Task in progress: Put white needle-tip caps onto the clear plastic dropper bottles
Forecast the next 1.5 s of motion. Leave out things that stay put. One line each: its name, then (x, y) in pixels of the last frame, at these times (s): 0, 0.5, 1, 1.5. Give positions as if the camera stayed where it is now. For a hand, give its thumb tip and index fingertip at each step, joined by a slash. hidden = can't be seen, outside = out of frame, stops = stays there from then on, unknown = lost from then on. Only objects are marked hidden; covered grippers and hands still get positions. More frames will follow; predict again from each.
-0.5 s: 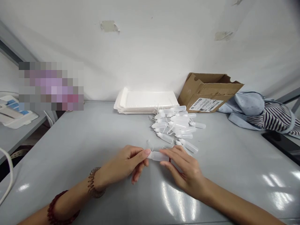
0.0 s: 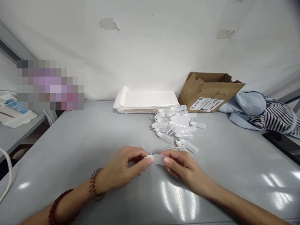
clear dropper bottle with white needle cap: (157, 159) (157, 157) (158, 161) (162, 172)
left hand: (154, 159)/(144, 172) (150, 150)/(148, 168) (150, 164)/(146, 172) (151, 174)/(154, 175)
right hand: (162, 159)/(163, 170) (162, 161)/(160, 163) (163, 159)/(162, 167) (166, 165)/(173, 178)

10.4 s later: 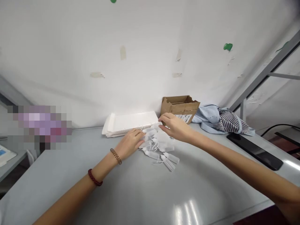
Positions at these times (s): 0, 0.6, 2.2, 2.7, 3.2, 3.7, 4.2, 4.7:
clear dropper bottle with white needle cap: hidden hidden hidden (151, 179) (153, 161) stops
left hand: (144, 140)/(147, 137) (156, 174)/(160, 161) unknown
right hand: (162, 126)/(158, 124) (156, 128)/(155, 128) (160, 154)/(155, 150) (155, 179)/(149, 176) (158, 159)/(156, 160) (159, 157)/(157, 156) stops

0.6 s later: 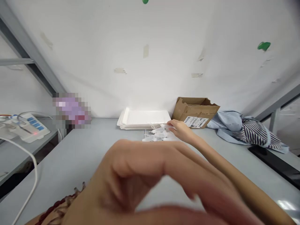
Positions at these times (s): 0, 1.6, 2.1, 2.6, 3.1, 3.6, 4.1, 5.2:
clear dropper bottle with white needle cap: hidden hidden (161, 172) (165, 156) stops
right hand: (168, 126)/(166, 126) (171, 150)/(167, 146) (165, 173)/(160, 169) (170, 155)/(167, 155) (171, 153)/(168, 152) (172, 153)/(170, 152) stops

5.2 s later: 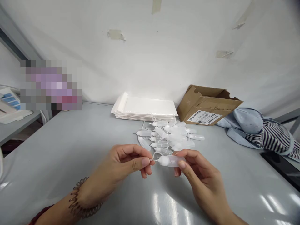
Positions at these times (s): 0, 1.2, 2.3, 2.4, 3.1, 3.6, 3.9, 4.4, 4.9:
clear dropper bottle with white needle cap: (171, 161) (171, 165) (172, 163) (170, 163) (167, 167) (168, 169) (165, 169) (141, 162) (117, 135)
left hand: (151, 159)/(153, 162) (152, 163)/(154, 167) (149, 164)/(153, 164) (149, 162)/(152, 167) (153, 165)/(153, 170) (154, 167)/(154, 171) (153, 169)/(154, 175) (138, 147)/(137, 153) (112, 126)/(111, 130)
right hand: (179, 160)/(176, 158) (182, 167)/(179, 162) (182, 170)/(180, 161) (181, 170)/(180, 162) (181, 175)/(179, 166) (179, 176)/(176, 168) (176, 176)/(172, 166) (151, 170)/(148, 158) (161, 124)/(155, 124)

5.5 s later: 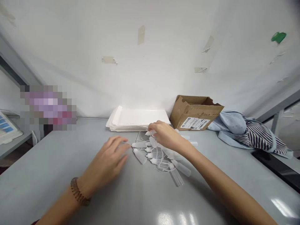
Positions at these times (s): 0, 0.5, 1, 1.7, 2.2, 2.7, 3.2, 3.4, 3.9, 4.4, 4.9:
clear dropper bottle with white needle cap: (153, 139) (145, 132) (139, 141) (141, 137) (137, 145) (138, 146) (142, 138) (143, 137) (147, 138) (146, 141) (137, 149)
left hand: (125, 154)/(130, 149) (134, 155)/(138, 147) (118, 139)/(122, 136) (122, 139)/(125, 136) (121, 138)/(125, 146) (116, 139)/(123, 141) (121, 144)/(125, 140) (121, 145)/(125, 141) (122, 145)/(124, 143) (122, 145)/(125, 145) (125, 153)/(128, 156)
right hand: (155, 134)/(148, 134) (147, 130)/(142, 124) (140, 137)/(135, 133) (142, 134)/(138, 131) (137, 143)/(132, 140) (136, 142)/(133, 141) (141, 133)/(139, 132) (142, 132)/(140, 130) (146, 135)/(145, 134) (144, 136)/(143, 136) (138, 147)/(136, 149)

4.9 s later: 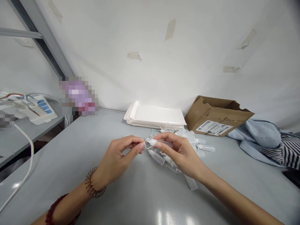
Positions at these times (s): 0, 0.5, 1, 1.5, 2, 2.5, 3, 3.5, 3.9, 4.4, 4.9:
clear dropper bottle with white needle cap: (156, 144) (156, 144) (156, 146) (157, 145) (156, 147) (160, 153) (159, 149) (157, 152) (158, 149) (157, 154) (153, 150)
left hand: (144, 145)/(146, 149) (144, 145)/(146, 149) (144, 145)/(147, 149) (143, 145)/(145, 150) (144, 147)/(147, 149) (142, 154)/(148, 158) (144, 151)/(149, 149) (145, 153)/(149, 157) (140, 143)/(145, 151) (146, 150)/(149, 158) (144, 148)/(144, 152)
right hand: (157, 143)/(154, 144) (157, 143)/(154, 145) (157, 145)/(154, 146) (157, 144)/(153, 144) (157, 146)/(154, 146) (157, 153)/(155, 154) (158, 148)/(156, 149) (157, 153)/(155, 153) (158, 151)/(156, 150) (157, 155)/(154, 152) (157, 148)/(152, 147)

